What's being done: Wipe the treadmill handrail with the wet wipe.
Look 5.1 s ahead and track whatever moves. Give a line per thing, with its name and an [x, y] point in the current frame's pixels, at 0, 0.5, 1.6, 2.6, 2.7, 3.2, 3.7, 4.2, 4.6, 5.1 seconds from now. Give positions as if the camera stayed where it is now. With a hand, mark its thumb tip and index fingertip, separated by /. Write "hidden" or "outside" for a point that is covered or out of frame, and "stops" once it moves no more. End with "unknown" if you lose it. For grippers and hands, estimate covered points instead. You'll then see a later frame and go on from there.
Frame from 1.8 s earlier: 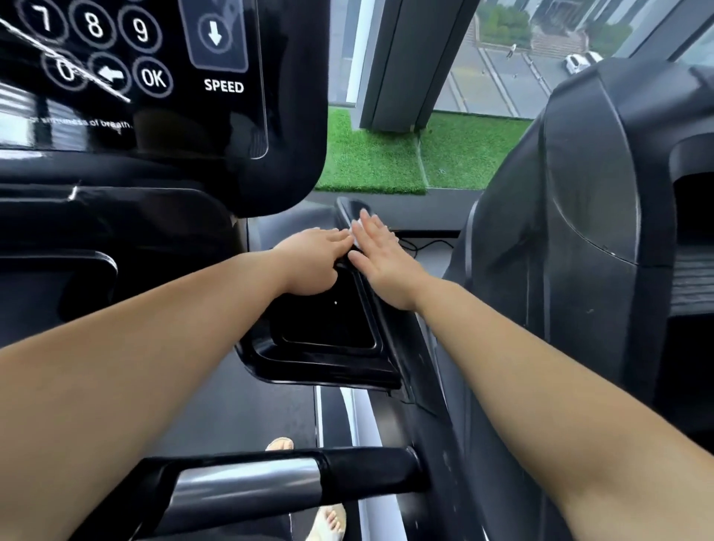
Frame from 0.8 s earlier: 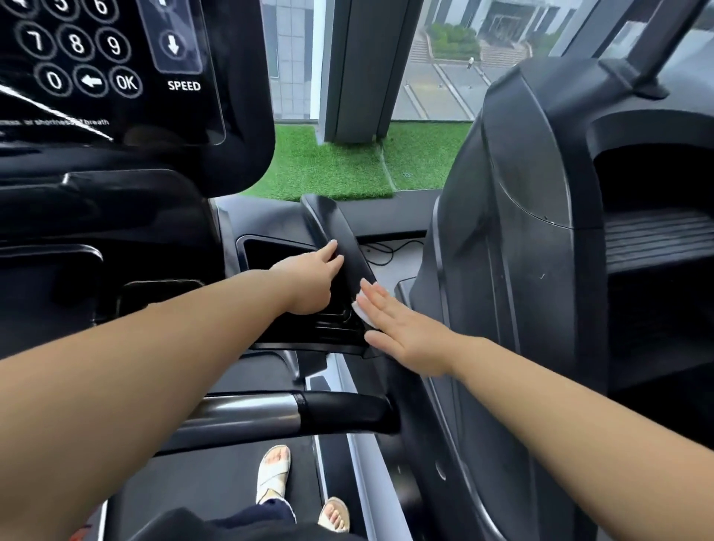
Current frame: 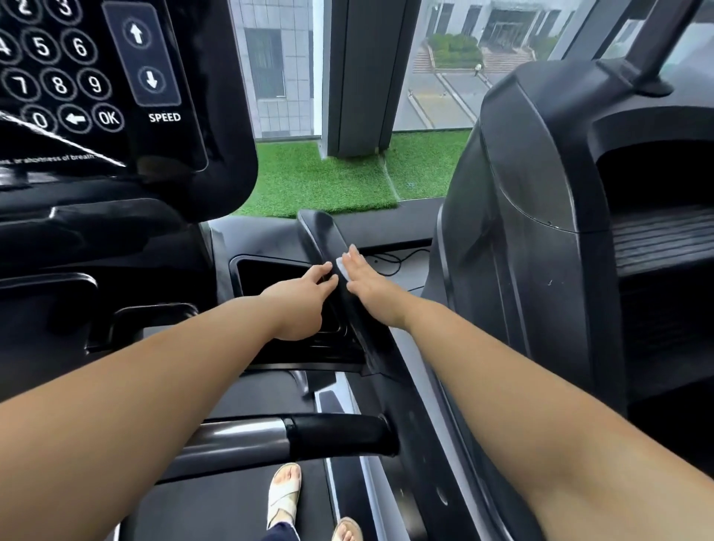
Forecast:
white wet wipe: [344, 267] [364, 328] [386, 378] [405, 436] [403, 434] [402, 441] [393, 412] [387, 369] [426, 477] [405, 429]
left hand: [312, 307]/[336, 267] [327, 307]/[334, 267] [374, 410]/[362, 367] [339, 471]/[349, 423] [337, 474]/[347, 426] [335, 470]/[350, 422] [343, 468]/[353, 422] [340, 465]/[355, 421] [340, 460]/[357, 420] [345, 458]/[357, 421]
right hand: [350, 285]/[345, 256] [374, 342]/[361, 307] [393, 382]/[382, 365] [399, 448]/[389, 440] [411, 424]/[397, 420] [404, 442]/[393, 439] [395, 404]/[392, 390] [398, 371]/[392, 363] [434, 470]/[428, 473] [415, 440]/[399, 431]

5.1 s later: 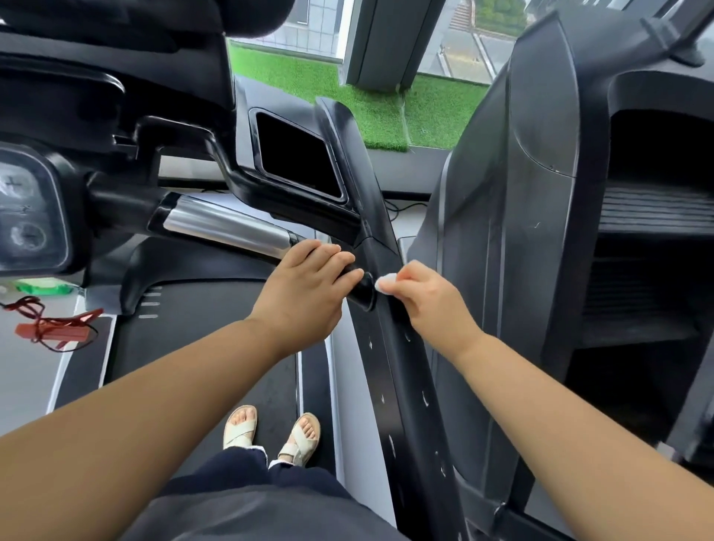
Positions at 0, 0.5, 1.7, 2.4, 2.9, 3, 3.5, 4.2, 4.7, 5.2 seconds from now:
white wet wipe: [386, 283] [398, 257] [407, 280] [402, 301] [435, 372] [420, 362] [352, 342] [351, 358] [363, 326] [369, 353]
left hand: [331, 295]/[346, 268] [325, 303]/[344, 267] [340, 298]/[366, 257] [369, 333]/[393, 287] [396, 344]/[410, 322] [406, 352]/[417, 339] [330, 332]/[319, 333] [342, 338]/[354, 333] [369, 335]/[364, 315] [382, 359]/[386, 339]
right hand: [393, 292]/[380, 285] [403, 260]/[400, 248] [405, 279]/[401, 282] [403, 302]/[398, 297] [434, 346]/[420, 344] [419, 335]/[411, 335] [371, 325]/[363, 334] [367, 328]/[358, 337] [389, 358]/[401, 312] [391, 360]/[400, 312]

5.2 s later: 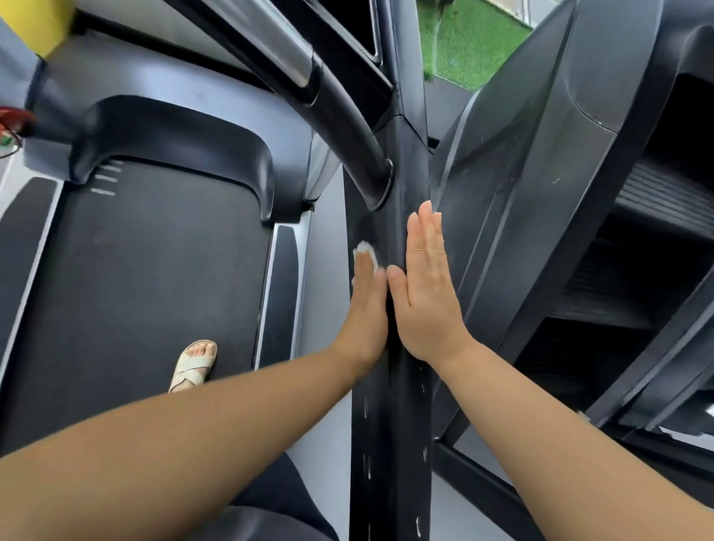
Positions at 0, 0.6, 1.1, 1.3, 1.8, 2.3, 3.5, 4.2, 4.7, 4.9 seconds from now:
white wet wipe: [366, 257] [361, 236] [365, 218] [368, 273] [369, 239] [371, 239] [352, 234] [363, 304] [364, 318] [362, 298]
left hand: [385, 260]/[384, 251] [375, 242]/[362, 226] [380, 220]/[368, 208] [389, 292]/[372, 257] [391, 251]/[371, 225] [395, 256]/[377, 224] [362, 231]/[361, 235] [379, 317]/[381, 297] [376, 329]/[382, 308] [375, 302]/[374, 286]
right hand: [394, 263]/[416, 213] [395, 263]/[417, 212] [393, 265]/[415, 214] [396, 265]/[415, 215] [397, 263]/[417, 215] [397, 261]/[415, 215] [392, 275]/[418, 219] [385, 322]/[408, 268] [404, 321]/[412, 276] [404, 322]/[413, 276]

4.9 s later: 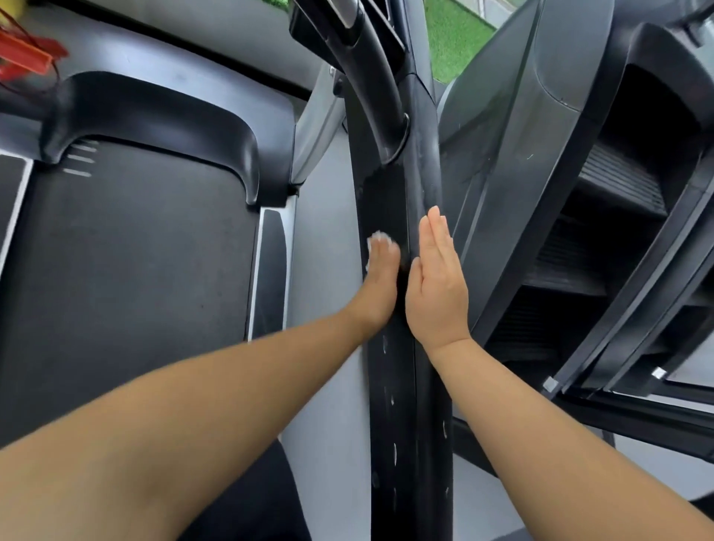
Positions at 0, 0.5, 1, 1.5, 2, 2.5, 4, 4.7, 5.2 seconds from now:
white wet wipe: [378, 245] [384, 269] [390, 300] [384, 314] [377, 294] [367, 245] [387, 290] [382, 303] [372, 304]
left hand: [397, 241]/[385, 240] [401, 271]/[386, 253] [396, 299]/[398, 292] [391, 303]/[391, 288] [385, 298]/[380, 286] [378, 242]/[369, 242] [402, 294]/[385, 274] [399, 310]/[384, 290] [386, 310]/[396, 316]
right hand: [425, 254]/[430, 217] [426, 254]/[428, 215] [427, 259]/[427, 218] [429, 261]/[427, 217] [428, 260]/[426, 218] [428, 260]/[426, 217] [433, 356]/[437, 318] stops

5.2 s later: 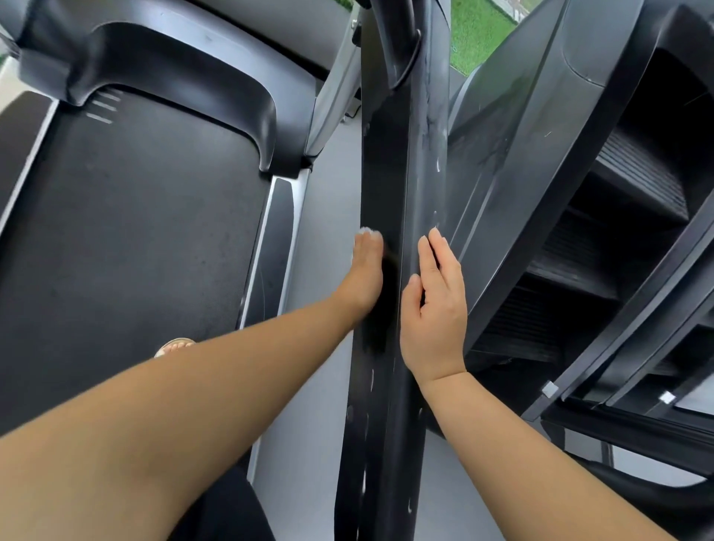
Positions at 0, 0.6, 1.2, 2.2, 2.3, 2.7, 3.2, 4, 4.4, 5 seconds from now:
white wet wipe: [366, 233] [364, 241] [369, 280] [376, 271] [375, 309] [375, 283] [368, 347] [366, 283] [358, 358] [355, 379]
left hand: [379, 236]/[389, 253] [377, 240]/[383, 253] [386, 287]/[376, 269] [399, 280]/[381, 255] [394, 329]/[381, 293] [389, 305]/[375, 270] [382, 372]/[371, 326] [385, 291]/[368, 267] [377, 374]/[361, 334] [371, 398]/[355, 357]
right hand: [420, 273]/[427, 236] [419, 273]/[427, 236] [418, 273]/[427, 237] [416, 332]/[420, 288] stops

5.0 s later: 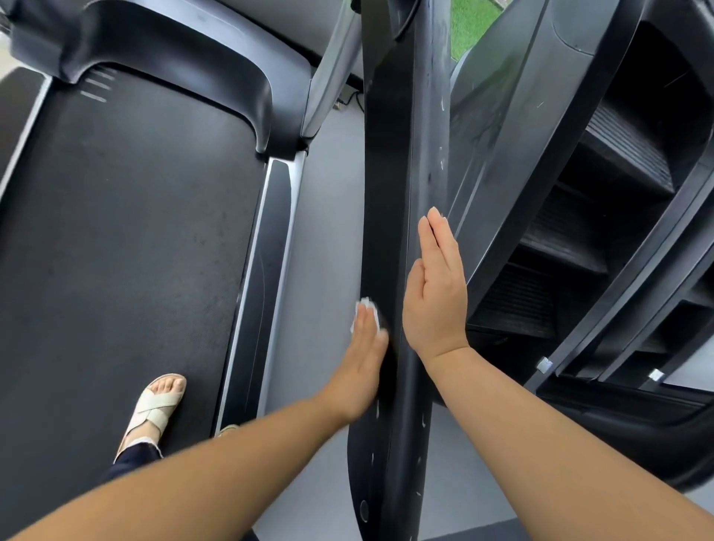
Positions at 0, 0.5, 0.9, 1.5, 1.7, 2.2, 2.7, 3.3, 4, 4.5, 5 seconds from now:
white wet wipe: [366, 313] [372, 343] [384, 250] [395, 232] [396, 235] [380, 334] [375, 374] [375, 379] [363, 432] [363, 437] [364, 423]
left hand: [384, 325]/[365, 298] [379, 346]/[366, 322] [399, 248]/[386, 232] [404, 231]/[394, 215] [410, 235]/[398, 217] [394, 343]/[386, 312] [390, 394]/[381, 348] [392, 390]/[387, 356] [368, 438]/[357, 409] [377, 444]/[367, 414] [379, 446]/[375, 401]
right hand: [426, 257]/[427, 216] [428, 256]/[430, 217] [429, 298]/[439, 253] [419, 344]/[425, 302] [419, 344]/[424, 302] [416, 346]/[425, 303] [415, 351]/[423, 306] [413, 352]/[424, 307] [416, 389]/[425, 345] stops

